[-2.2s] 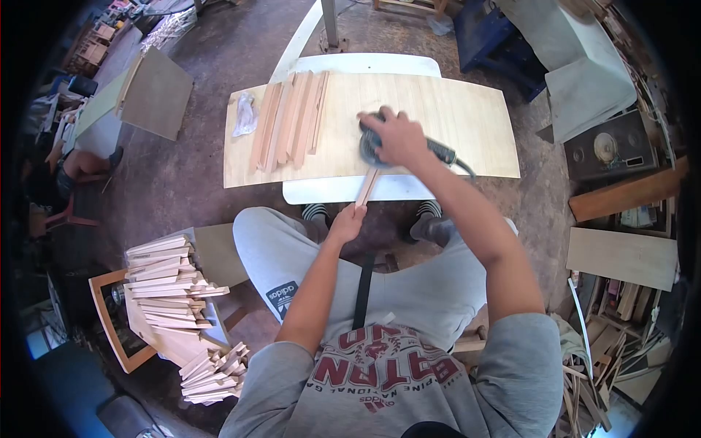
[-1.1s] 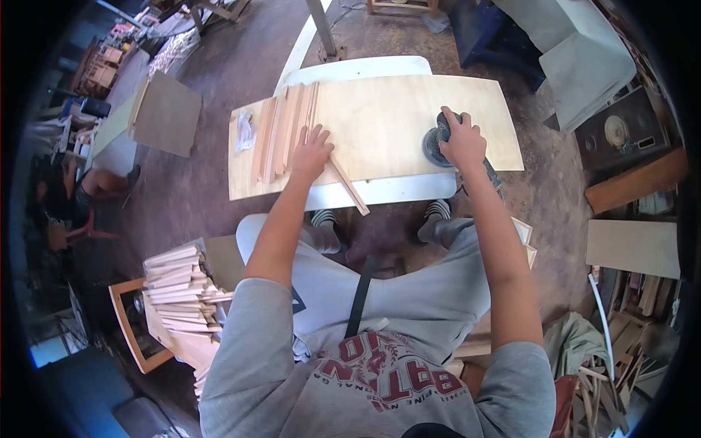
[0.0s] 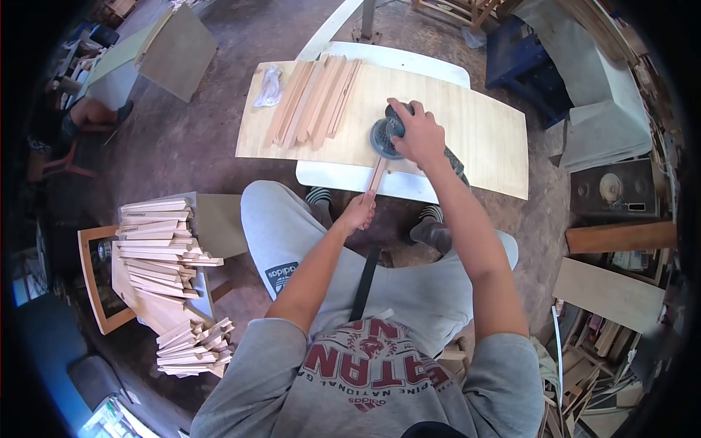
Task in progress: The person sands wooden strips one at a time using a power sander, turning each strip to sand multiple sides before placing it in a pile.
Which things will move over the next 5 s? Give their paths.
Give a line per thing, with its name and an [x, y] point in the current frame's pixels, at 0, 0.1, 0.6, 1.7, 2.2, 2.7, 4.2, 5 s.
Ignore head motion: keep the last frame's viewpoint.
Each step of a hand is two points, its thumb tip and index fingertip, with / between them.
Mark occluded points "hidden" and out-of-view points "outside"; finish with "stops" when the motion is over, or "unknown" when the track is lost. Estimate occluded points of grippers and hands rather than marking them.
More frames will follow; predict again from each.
dark green power sander: [394, 132] [395, 130] [397, 130] [416, 125] [446, 151] [447, 153] [423, 159] [389, 156]
wooden strip: [378, 173] [379, 172] [382, 175] [382, 169] [142, 242] hidden hidden hidden
wooden strip: [345, 99] [345, 99] [345, 99] [345, 99] [345, 99] hidden [379, 157] [378, 175]
left hand: [372, 188]/[373, 207] [373, 188]/[374, 207] [376, 191]/[375, 209] [370, 190]/[370, 209] [168, 246]/[171, 244] [163, 287]/[161, 298] [370, 191]/[375, 203] [370, 194]/[365, 198]
right hand: [398, 141]/[391, 102] [400, 136]/[394, 99] [401, 131]/[391, 97] [420, 124]/[423, 89] [452, 145]/[458, 111] [452, 148]/[462, 114] [430, 169]/[427, 127] [398, 165]/[378, 128]

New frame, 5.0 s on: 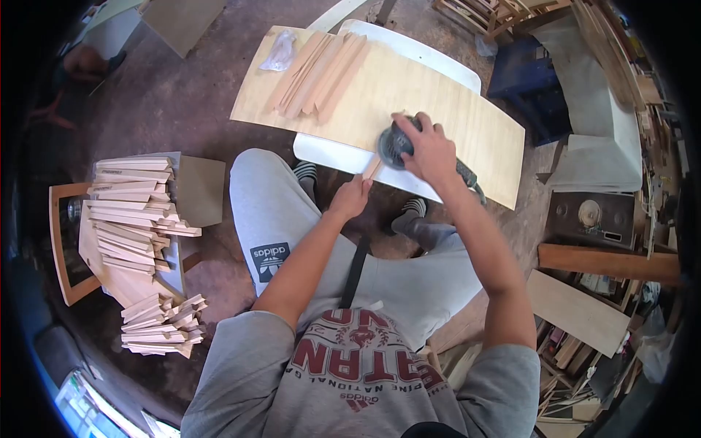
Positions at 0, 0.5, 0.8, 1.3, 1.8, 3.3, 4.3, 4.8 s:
dark green power sander: [402, 145] [393, 142] [389, 146] [399, 137] [399, 128] [414, 119] [410, 118] [424, 144]
wooden strip: [377, 161] [376, 159] [375, 160] [377, 161] [379, 159] [388, 158] stops
right hand: [408, 155]/[397, 114] [399, 155]/[386, 117] [395, 158]/[379, 122] [404, 148]/[392, 112] [403, 135]/[395, 96] [421, 126]/[422, 87] [417, 125]/[413, 86] [429, 153]/[435, 113]

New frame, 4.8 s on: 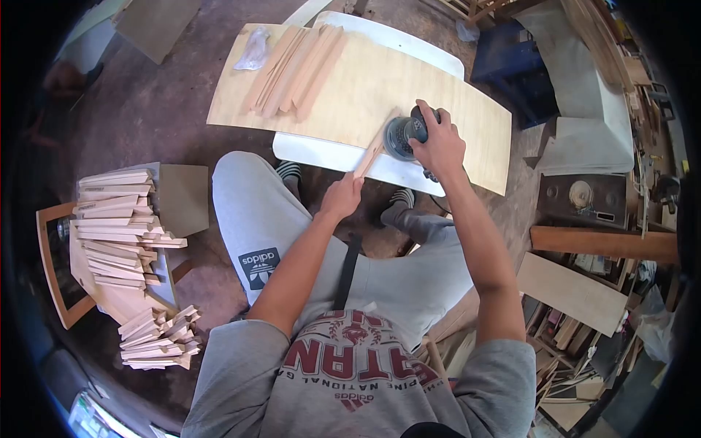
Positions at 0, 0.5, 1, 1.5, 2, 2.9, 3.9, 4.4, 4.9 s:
dark green power sander: [409, 135] [413, 121] [389, 134] [378, 133] [380, 124] [396, 147] [466, 149] [408, 144] [396, 121]
wooden strip: [373, 150] [376, 148] [370, 156] [370, 161] [374, 157] [372, 159] [381, 128] [367, 147] [364, 151]
left hand: [359, 179]/[351, 182] [361, 179]/[353, 182] [362, 178]/[353, 183] [362, 180]/[353, 186] [361, 179]/[353, 181] [362, 179]/[353, 185] [358, 140]/[350, 132] [355, 170]/[354, 186] [357, 169]/[356, 188]
right hand: [414, 144]/[418, 102] [419, 127]/[424, 88] [395, 145]/[388, 103] [385, 145]/[372, 105] [384, 136]/[373, 99] [404, 158]/[391, 120] [471, 152]/[485, 123] [413, 158]/[419, 116] [403, 131]/[408, 90]

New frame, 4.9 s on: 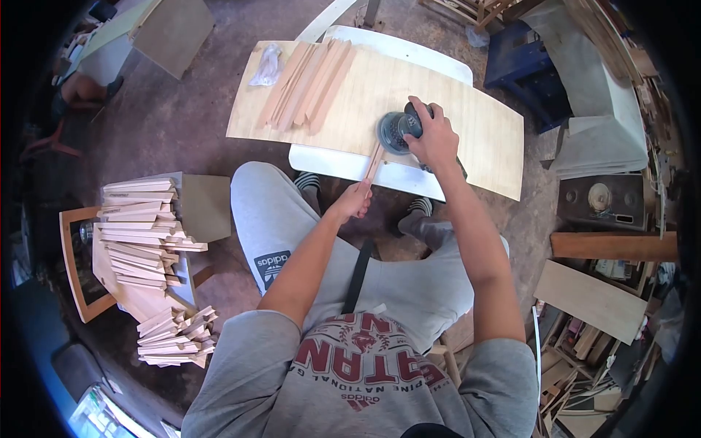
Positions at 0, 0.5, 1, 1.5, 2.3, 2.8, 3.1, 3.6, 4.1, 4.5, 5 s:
dark green power sander: [402, 129] [402, 126] [388, 142] [398, 114] [426, 119] [436, 136] [437, 140] [437, 142] [444, 143] [443, 142] [437, 147]
wooden strip: [376, 160] [375, 160] [373, 168] [379, 157] [361, 145] [131, 261] hidden hidden hidden hidden hidden
wooden strip: hidden hidden hidden hidden hidden hidden hidden hidden [327, 76] [376, 110] [379, 144]
left hand: [369, 178]/[369, 196] [369, 178]/[370, 196] [370, 177]/[370, 196] [371, 177]/[371, 196] [354, 170]/[357, 187] [137, 267]/[132, 266] [145, 257]/[133, 265] [324, 116]/[314, 108] [326, 117]/[315, 106] [349, 141]/[360, 145] [363, 173]/[370, 190]
right hand: [410, 139]/[412, 98] [410, 133]/[413, 94] [396, 156]/[394, 113] [405, 118]/[406, 80] [427, 116]/[436, 84] [444, 131]/[452, 98] [442, 133]/[453, 100] [441, 143]/[453, 109] [447, 145]/[459, 111] [446, 143]/[458, 110] [440, 151]/[449, 114]

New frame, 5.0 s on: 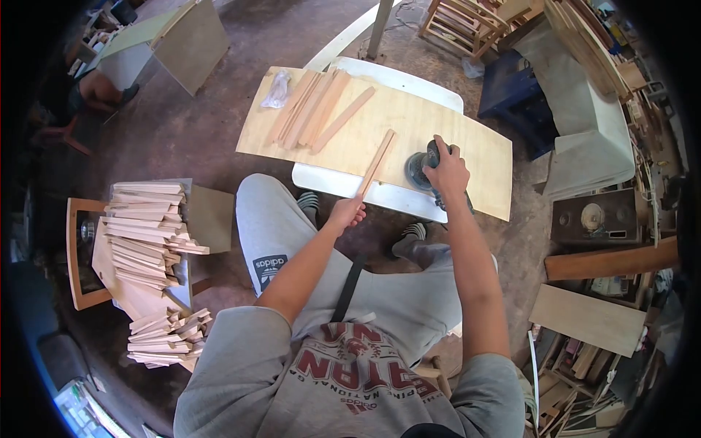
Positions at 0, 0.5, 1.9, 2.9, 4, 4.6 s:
dark green power sander: [426, 168] [381, 161] [371, 164] [401, 135] [449, 150] [461, 172]
wooden strip: [375, 165] [367, 182] [366, 186] [377, 176] [375, 167] [384, 173]
left hand: [359, 192]/[364, 209] [360, 199]/[357, 209] [361, 201]/[352, 209] [362, 202]/[355, 210] [358, 191]/[358, 215] [368, 153]/[372, 145]
right hand: [429, 171]/[437, 137] [386, 169]/[376, 132] [375, 171]/[363, 135] [402, 138]/[400, 104] [452, 147]/[458, 120] [461, 173]/[473, 145]

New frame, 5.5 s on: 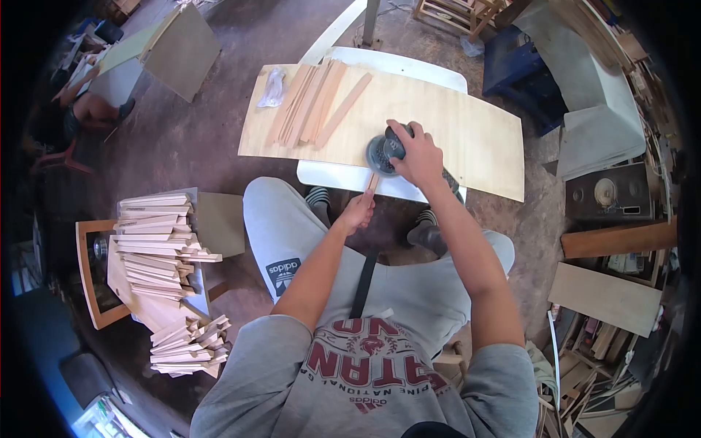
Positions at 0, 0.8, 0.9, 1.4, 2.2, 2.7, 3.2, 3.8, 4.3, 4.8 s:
dark green power sander: [390, 151] [393, 140] [392, 142] [387, 146] [412, 123] [432, 142] [431, 147] [435, 152] [390, 161] [396, 123]
wooden strip: [376, 176] [377, 175] [377, 176] [374, 181] [369, 160] [143, 283] hidden hidden hidden hidden
wooden strip: [344, 109] [344, 109] [344, 109] [344, 109] [344, 109] [344, 109] [344, 109] [375, 139] [378, 164] [380, 167]
left hand: [371, 187]/[371, 206] [373, 187]/[373, 206] [373, 187]/[373, 206] [372, 187]/[372, 207] [361, 184]/[363, 202] [158, 279]/[149, 282] [289, 125]/[283, 118] [360, 164]/[365, 168] [371, 189]/[371, 207] [374, 191]/[372, 209]
right hand: [396, 161]/[391, 123] [401, 148]/[396, 110] [399, 152]/[393, 114] [396, 158]/[388, 120] [415, 121]/[422, 90] [438, 138]/[442, 105] [434, 144]/[442, 111] [439, 153]/[445, 119] [400, 172]/[390, 132] [402, 126]/[394, 90]

